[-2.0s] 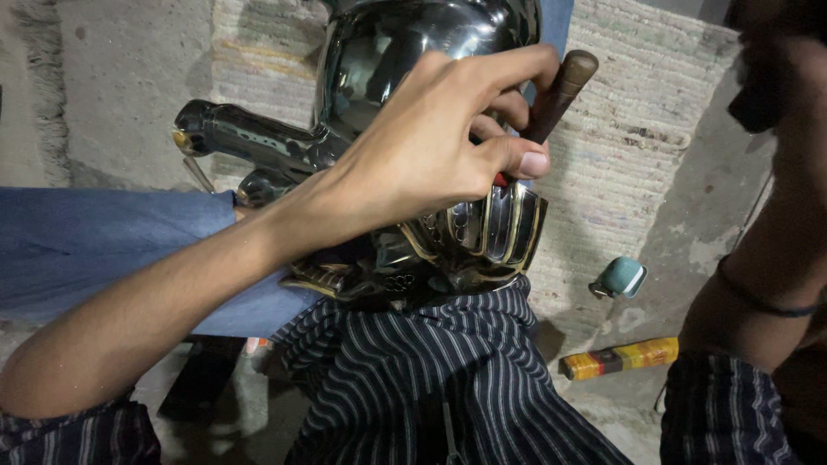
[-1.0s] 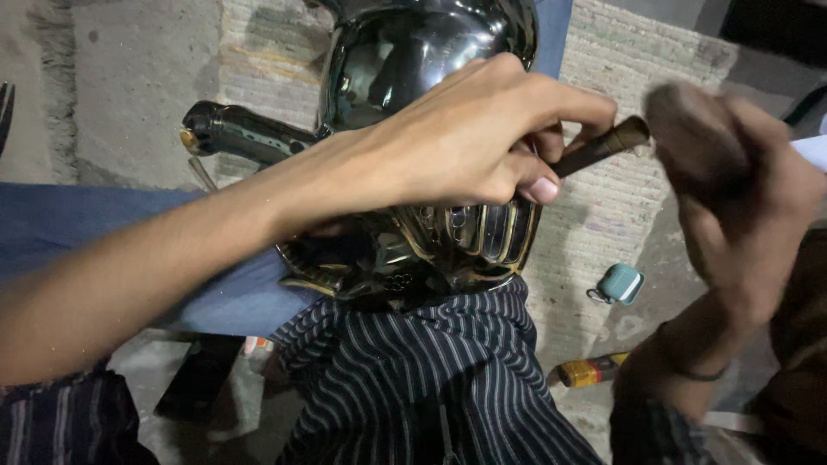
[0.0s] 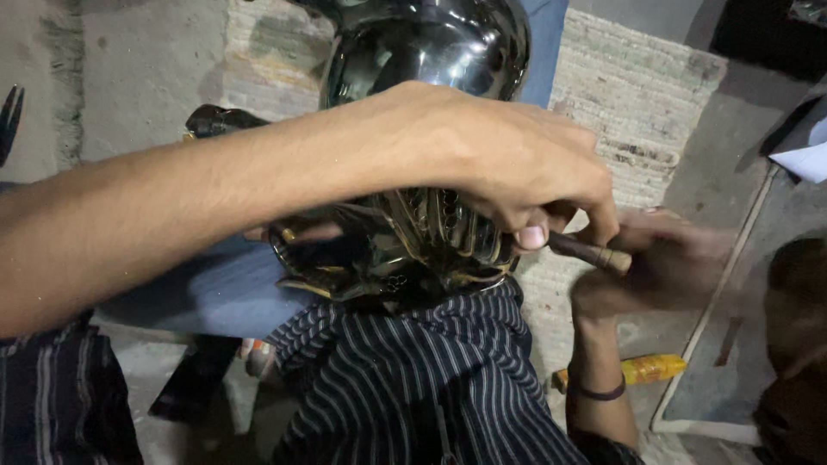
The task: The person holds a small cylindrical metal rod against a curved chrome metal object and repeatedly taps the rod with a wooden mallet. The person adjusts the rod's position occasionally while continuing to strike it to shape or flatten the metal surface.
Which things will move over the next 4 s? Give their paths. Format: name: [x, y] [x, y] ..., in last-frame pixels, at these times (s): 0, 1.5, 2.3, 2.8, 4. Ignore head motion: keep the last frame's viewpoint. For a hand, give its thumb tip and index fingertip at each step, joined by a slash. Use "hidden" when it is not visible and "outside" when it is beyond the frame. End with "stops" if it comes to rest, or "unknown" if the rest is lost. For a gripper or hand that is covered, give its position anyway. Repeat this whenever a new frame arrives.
small cylindrical metal rod: [578, 249] [573, 152] [565, 142] [552, 138] [587, 180]
flat dark wooden mallet stick: [691, 269] [748, 117] [714, 73] [632, 102] [694, 159]
left hand: [554, 267]/[641, 256] [589, 194]/[687, 114] [557, 177]/[623, 106] [531, 158]/[567, 82] [566, 197]/[646, 132]
right hand: [696, 190]/[766, 191] [692, 84]/[771, 8] [605, 111]/[633, 27] [599, 129]/[597, 51] [679, 158]/[752, 97]

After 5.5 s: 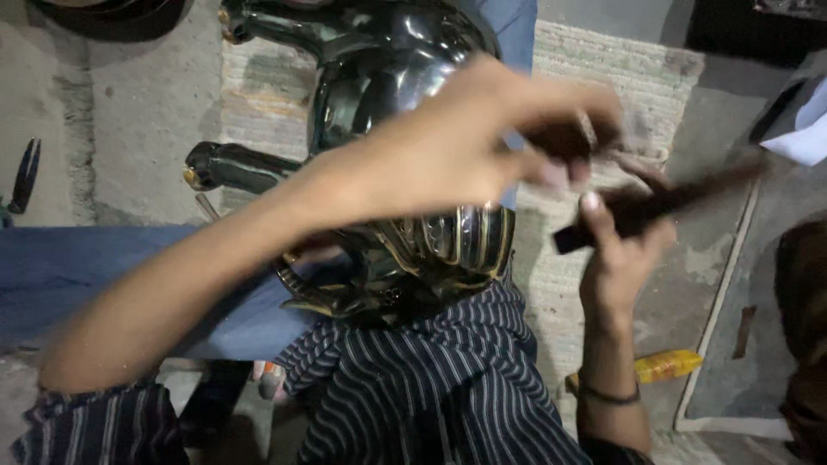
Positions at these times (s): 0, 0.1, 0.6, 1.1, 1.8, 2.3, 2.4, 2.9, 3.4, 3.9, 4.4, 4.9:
small cylindrical metal rod: [581, 137] [552, 96] [553, 188] [562, 196] [536, 163] [524, 162] [524, 157] [537, 165] [552, 184] [582, 232] [576, 278] [599, 268]
flat dark wooden mallet stick: [662, 204] [637, 182] [615, 132] [707, 139] [687, 85] [590, 123] [655, 96] [685, 91] [732, 147] [720, 224] [647, 281] [721, 283]
left hand: [588, 174]/[661, 127] [585, 153]/[639, 68] [553, 225]/[635, 140] [558, 231]/[630, 172] [492, 181]/[542, 126] [495, 190]/[523, 125] [499, 190]/[527, 121] [515, 192]/[550, 131] [537, 201]/[589, 135] [561, 265]/[648, 220] [554, 287]/[597, 277] [568, 281]/[633, 274]
right hand: [585, 153]/[647, 114] [581, 132]/[620, 93] [547, 63]/[559, 25] [604, 156]/[635, 108] [608, 142]/[627, 77] [599, 167]/[585, 112] [611, 152]/[615, 88] [630, 143]/[675, 88] [665, 160]/[671, 142] [643, 211]/[742, 172] [619, 236]/[698, 197] [633, 228]/[752, 207]

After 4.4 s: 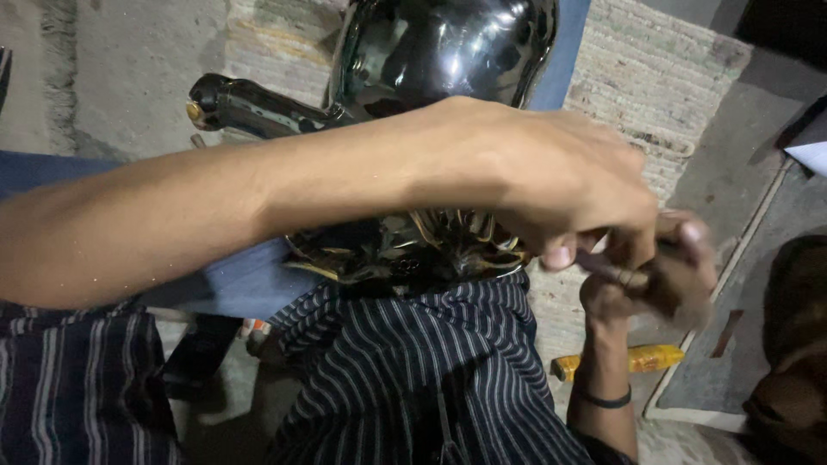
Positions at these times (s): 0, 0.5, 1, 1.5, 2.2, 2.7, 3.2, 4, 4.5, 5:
small cylindrical metal rod: [600, 267] [631, 260] [606, 188] [610, 189] [590, 165] [593, 162] [600, 188] [597, 264] [602, 168] [582, 171]
flat dark wooden mallet stick: [675, 278] [747, 287] [738, 205] [765, 174] [693, 128] [792, 104] [722, 167] [685, 293] [724, 228] [764, 173]
left hand: [578, 274]/[620, 268] [597, 270]/[664, 269] [602, 225]/[678, 167] [592, 219]/[675, 148] [565, 199]/[605, 137] [572, 198]/[614, 119] [576, 205]/[646, 142] [572, 266]/[620, 262] [586, 204]/[662, 149] [560, 201]/[598, 152]
right hand: [657, 229]/[742, 197] [666, 222]/[792, 213] [708, 144]/[794, 125] [667, 177]/[726, 137] [640, 179]/[686, 100] [740, 140]/[749, 120] [668, 188]/[705, 110] [653, 248]/[722, 222] [649, 180]/[734, 172] [698, 149]/[776, 112]

